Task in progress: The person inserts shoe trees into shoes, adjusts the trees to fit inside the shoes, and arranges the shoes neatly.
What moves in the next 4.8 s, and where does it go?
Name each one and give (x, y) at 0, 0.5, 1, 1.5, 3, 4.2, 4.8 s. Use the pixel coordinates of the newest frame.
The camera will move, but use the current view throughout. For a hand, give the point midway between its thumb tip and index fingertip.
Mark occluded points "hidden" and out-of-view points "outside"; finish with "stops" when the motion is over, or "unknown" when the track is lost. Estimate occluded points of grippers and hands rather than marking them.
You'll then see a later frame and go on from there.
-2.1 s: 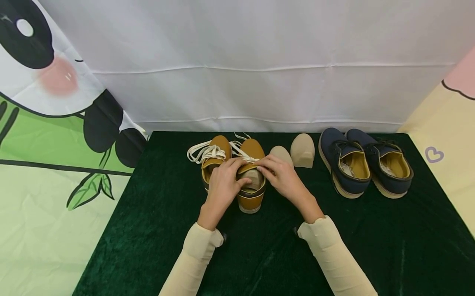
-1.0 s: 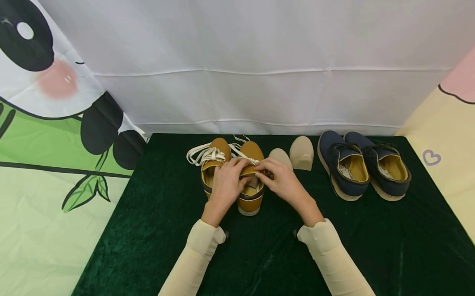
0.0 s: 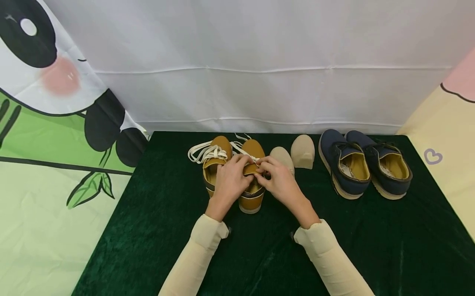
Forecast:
right hand: (250, 175) (250, 177) (251, 177) (250, 176) (250, 169) (252, 169) (260, 168)

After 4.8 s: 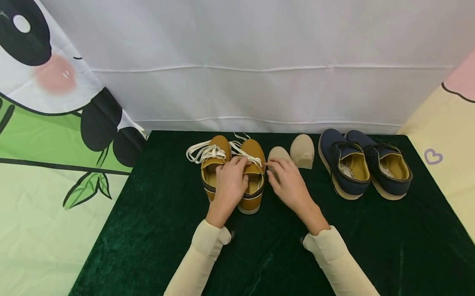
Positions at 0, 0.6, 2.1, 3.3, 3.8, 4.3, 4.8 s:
beige shoe tree: (279, 159) (279, 161) (278, 164) (308, 178) (327, 181) (340, 184) (352, 183)
left hand: (242, 168) (248, 169) (252, 164) (277, 158) (297, 153) (314, 151) (332, 153)
right hand: (260, 169) (266, 169) (270, 175) (303, 187) (323, 191) (336, 194) (347, 193)

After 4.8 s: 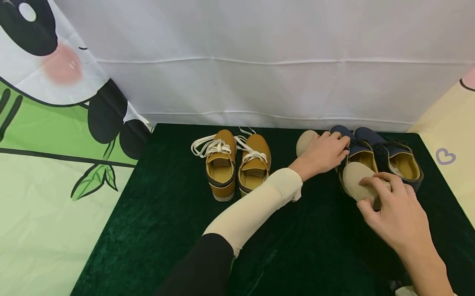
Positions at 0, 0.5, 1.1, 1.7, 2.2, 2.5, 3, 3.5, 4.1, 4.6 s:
beige shoe tree: (360, 182) (366, 180) (364, 176) (363, 171) (361, 168) (360, 167) (359, 166) (364, 165) stops
left hand: (340, 151) (348, 152) stops
right hand: (354, 192) (358, 188) (358, 182) (355, 175) (353, 170) (353, 167) (352, 164) (362, 157) stops

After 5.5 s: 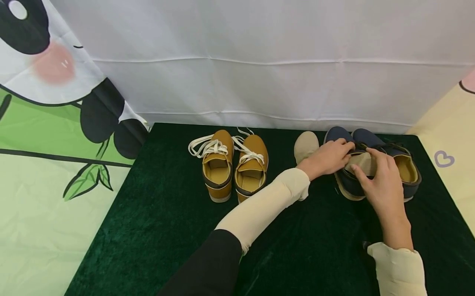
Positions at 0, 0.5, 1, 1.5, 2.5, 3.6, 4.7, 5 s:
right hand: (354, 156) (358, 160) (356, 159) (352, 161) (357, 162) (356, 168) stops

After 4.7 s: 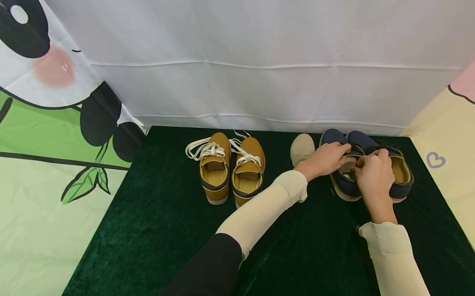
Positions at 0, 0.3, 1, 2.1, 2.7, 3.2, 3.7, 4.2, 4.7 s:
left hand: (340, 156) (340, 158) (342, 156) (341, 150) (343, 153) (343, 152) (344, 150) (344, 153) (324, 149)
right hand: (348, 167) (349, 168) (352, 168) (355, 170) (358, 164) stops

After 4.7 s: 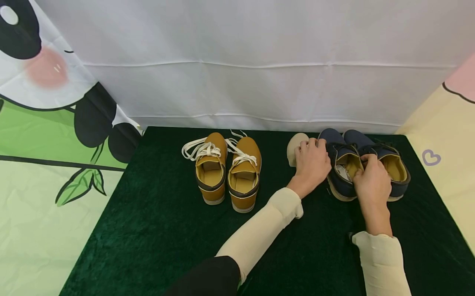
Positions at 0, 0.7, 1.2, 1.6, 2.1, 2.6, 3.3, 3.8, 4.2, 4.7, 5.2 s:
beige shoe tree: (298, 149) (299, 149) (299, 148) (302, 147) (312, 147) (324, 151) (356, 164) (384, 173) (394, 176) (401, 174) (405, 174)
left hand: (320, 148) (303, 156) (302, 154) (304, 152) (313, 152) (327, 157) (361, 172) (391, 180) (402, 180) (408, 176) (414, 176)
right hand: (354, 163) (354, 163) (353, 164) (352, 162) (364, 158) (379, 154) (385, 150) stops

